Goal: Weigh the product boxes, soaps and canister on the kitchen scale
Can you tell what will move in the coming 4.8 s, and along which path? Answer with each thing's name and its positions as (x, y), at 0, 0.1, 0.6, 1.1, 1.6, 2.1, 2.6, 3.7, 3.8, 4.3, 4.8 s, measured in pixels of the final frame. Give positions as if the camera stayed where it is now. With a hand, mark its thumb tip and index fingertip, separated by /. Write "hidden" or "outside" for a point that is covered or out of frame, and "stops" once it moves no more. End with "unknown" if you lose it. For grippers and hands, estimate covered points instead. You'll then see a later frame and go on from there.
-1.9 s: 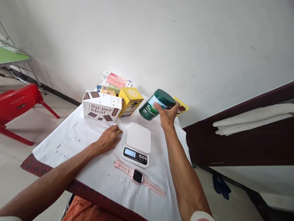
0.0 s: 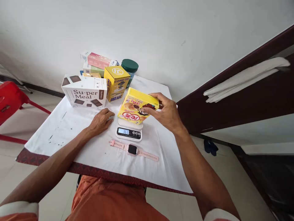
yellow cartoon snack box: (138, 107) (138, 107) (138, 107) (138, 107) (161, 79) (137, 85) (132, 84) stops
yellow WATER box: (117, 82) (117, 82) (117, 82) (117, 82) (117, 82) (117, 82) (117, 82) (138, 98) (138, 101) (142, 105) (140, 105)
right hand: (141, 108)/(147, 98) (139, 110)/(145, 98) (167, 116)/(163, 113) (146, 118)/(151, 108) (157, 89)/(163, 88) (135, 89)/(141, 89) (137, 87)/(148, 80) (137, 97)/(155, 86) (138, 101)/(155, 91) (147, 106)/(154, 90) (150, 112)/(152, 89)

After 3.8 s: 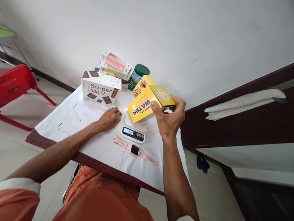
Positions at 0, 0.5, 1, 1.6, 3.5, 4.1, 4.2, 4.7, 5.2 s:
yellow cartoon snack box: (142, 86) (142, 86) (142, 86) (142, 86) (142, 86) (158, 87) (161, 90) (149, 109) (148, 110)
yellow WATER box: (150, 103) (152, 108) (151, 108) (152, 109) (176, 92) (182, 92) stops
right hand: (152, 103)/(169, 97) (159, 109)/(167, 96) (162, 115)/(165, 94) (173, 119)/(176, 105) (164, 97)/(173, 98) (156, 94)/(158, 91) (160, 100)/(161, 95) (151, 121)/(154, 111) (152, 127)/(156, 113)

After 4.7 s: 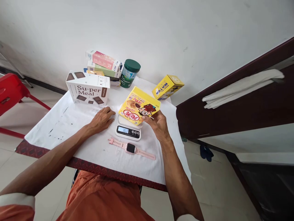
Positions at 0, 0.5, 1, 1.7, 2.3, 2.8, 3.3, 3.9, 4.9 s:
green canister: (130, 73) (130, 73) (130, 73) (130, 73) (130, 73) (130, 73) (130, 75) (145, 94) (139, 105)
yellow cartoon snack box: (139, 106) (139, 107) (139, 107) (168, 92) (160, 89) stops
right hand: (142, 117)/(145, 107) (144, 123)/(148, 109) (146, 122)/(151, 107) (160, 103)/(164, 104) (154, 99)/(162, 101) (125, 74)/(143, 66) (127, 72)/(139, 70) (143, 97)/(154, 84) (160, 109)/(159, 100)

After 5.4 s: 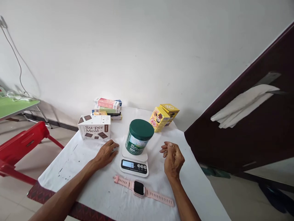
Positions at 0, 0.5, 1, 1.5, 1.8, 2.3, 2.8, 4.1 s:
green canister: (139, 137) (139, 137) (138, 135) (175, 147) (196, 143) (179, 129) (177, 127) (177, 127)
white Super Meal box: (95, 128) (95, 128) (95, 128) (95, 128) (95, 128) (95, 128) (95, 128) (139, 133)
right hand: (171, 143)/(164, 144) (169, 144)/(162, 147) (131, 146)/(147, 125) (162, 153)/(173, 141) (185, 142)/(204, 141) (169, 129)/(183, 129) (164, 130)/(183, 127) (141, 138)/(148, 122)

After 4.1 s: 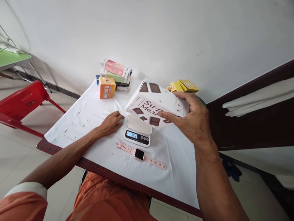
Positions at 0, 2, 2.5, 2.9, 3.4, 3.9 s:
white Super Meal box: (156, 106) (165, 100) (170, 75) (168, 82) (171, 81) (171, 81)
left hand: (121, 123)/(124, 120) (154, 98)/(147, 89) (164, 77)/(156, 71) (165, 87)/(158, 79) (127, 83)/(121, 63) (114, 88)/(101, 73)
right hand: (158, 111)/(170, 94) (191, 132)/(178, 137) (187, 133)/(181, 141) (183, 134)/(179, 139) (167, 134)/(165, 138) (167, 133)/(166, 139)

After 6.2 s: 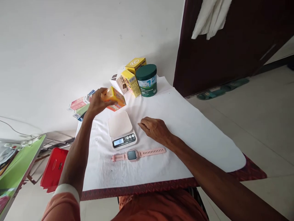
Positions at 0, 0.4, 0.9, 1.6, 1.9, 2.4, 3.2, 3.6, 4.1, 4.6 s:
small orange box: (114, 99) (126, 94) stops
long pink and white box: (80, 103) (80, 103) (80, 103) (82, 104) (81, 103) (116, 123) (116, 126) (119, 125) (124, 110) (148, 100)
left hand: (115, 103)/(110, 92) (127, 94)/(121, 89) (123, 98)/(114, 90) (87, 107)/(80, 103) (84, 107)/(78, 104) (117, 130)/(112, 120) (109, 126)/(104, 118) (117, 130)/(112, 118) (123, 117)/(119, 109) (144, 104)/(145, 97)

